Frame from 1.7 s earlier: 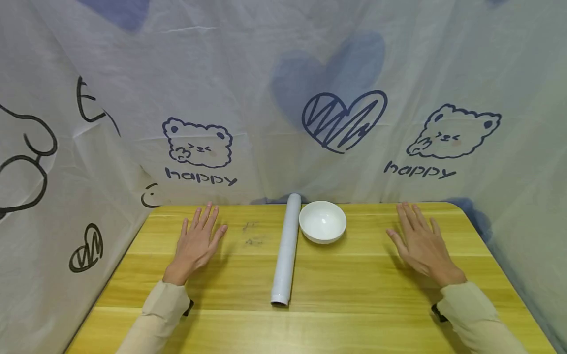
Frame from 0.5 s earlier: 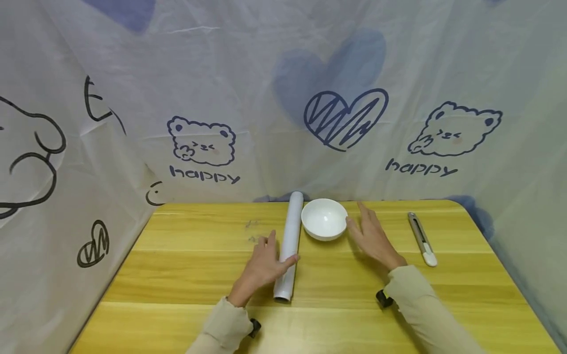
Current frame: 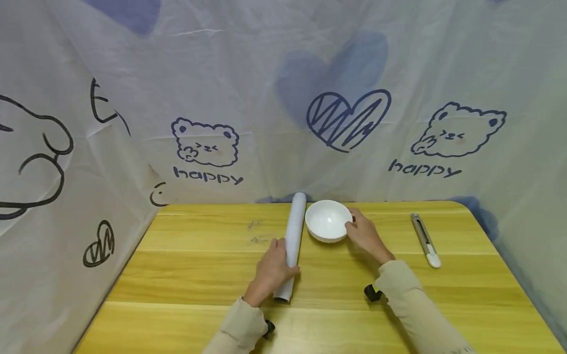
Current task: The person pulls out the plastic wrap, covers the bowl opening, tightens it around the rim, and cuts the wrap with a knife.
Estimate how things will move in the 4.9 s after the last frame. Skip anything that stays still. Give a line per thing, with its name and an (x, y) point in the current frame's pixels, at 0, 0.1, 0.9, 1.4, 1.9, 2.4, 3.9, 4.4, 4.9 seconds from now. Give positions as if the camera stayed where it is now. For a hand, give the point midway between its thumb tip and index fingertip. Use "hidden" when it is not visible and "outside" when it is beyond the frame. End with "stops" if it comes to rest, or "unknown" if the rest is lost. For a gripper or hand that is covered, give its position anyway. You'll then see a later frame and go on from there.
white plastic wrap roll: (292, 246) (289, 245) (287, 230) (292, 226) (300, 218) (305, 215) stops
white bowl: (329, 221) (330, 222) (334, 238) (330, 245) (318, 245) (311, 242) stops
left hand: (289, 251) (286, 250) (279, 238) (281, 228) (285, 217) (289, 213) (264, 214) stops
right hand: (342, 212) (343, 213) (349, 230) (345, 235) (335, 236) (329, 233) (343, 212) stops

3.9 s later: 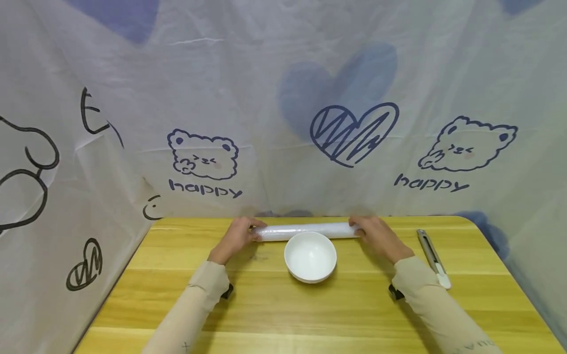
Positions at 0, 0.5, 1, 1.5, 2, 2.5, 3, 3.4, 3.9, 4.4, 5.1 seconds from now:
left hand: (264, 228) (263, 227) (261, 226) (259, 234) (259, 235) (258, 232) (264, 231) (263, 229) (271, 230) (273, 230) (283, 231)
right hand: (346, 226) (347, 226) (350, 227) (350, 228) (352, 231) (354, 227) (345, 226) (344, 224) (334, 225) (329, 223) (320, 227)

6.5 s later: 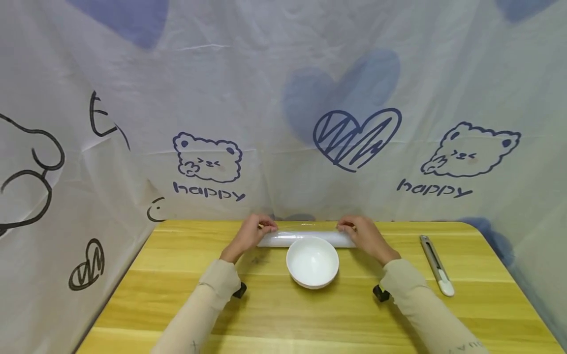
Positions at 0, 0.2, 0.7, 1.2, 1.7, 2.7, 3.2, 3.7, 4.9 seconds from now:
left hand: (275, 227) (274, 222) (273, 209) (271, 200) (270, 189) (269, 185) (268, 186) (268, 187) (268, 269)
right hand: (333, 224) (334, 221) (336, 209) (336, 200) (339, 189) (338, 186) (341, 187) (343, 188) (351, 274)

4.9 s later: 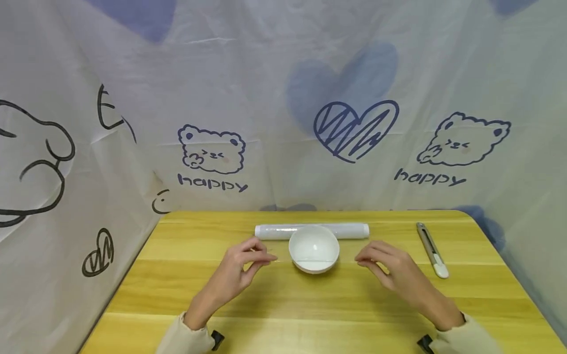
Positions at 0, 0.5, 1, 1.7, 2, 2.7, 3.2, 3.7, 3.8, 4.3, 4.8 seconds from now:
left hand: (272, 255) (272, 283) (276, 289) (279, 277) (272, 273) (286, 256) (289, 256) (281, 250) (281, 248) (284, 246) (279, 256)
right hand: (351, 258) (349, 283) (345, 291) (339, 280) (342, 271) (332, 258) (327, 255) (336, 252) (337, 252) (333, 247) (337, 246)

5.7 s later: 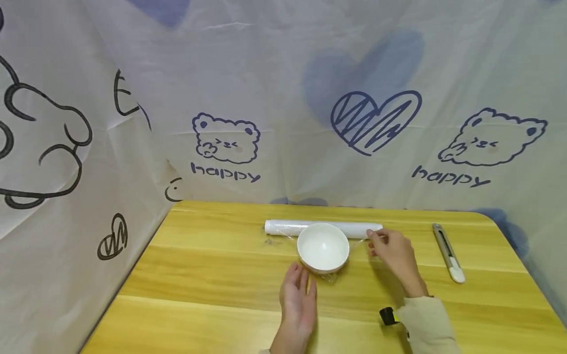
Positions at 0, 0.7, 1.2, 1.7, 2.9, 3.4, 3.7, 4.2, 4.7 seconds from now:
white plastic wrap roll: (323, 225) (322, 225) (332, 229) (346, 246) (348, 255) stops
left hand: (294, 261) (315, 254) (313, 252) (306, 248) (289, 221) (294, 224) stops
right hand: (357, 229) (344, 222) (350, 236) (354, 254) (347, 241) stops

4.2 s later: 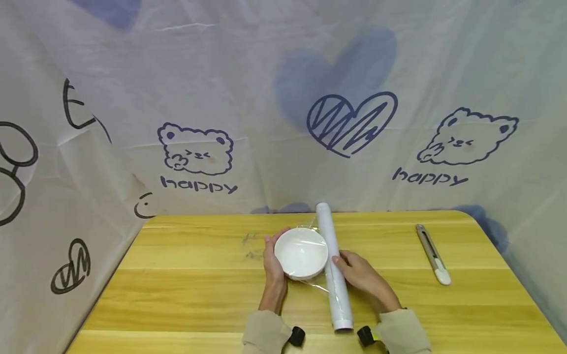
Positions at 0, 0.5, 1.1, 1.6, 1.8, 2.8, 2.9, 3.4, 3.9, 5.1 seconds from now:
white plastic wrap roll: (332, 263) (333, 263) (336, 259) (336, 259) (337, 257) (346, 254) (346, 254) (347, 256) (348, 257) (349, 263)
left hand: (276, 230) (277, 230) (288, 236) (290, 251) (291, 250) (287, 251) stops
right hand: (332, 249) (330, 252) (333, 248) (333, 247) (333, 245) (340, 238) (341, 239) (343, 241) (343, 243) (355, 240)

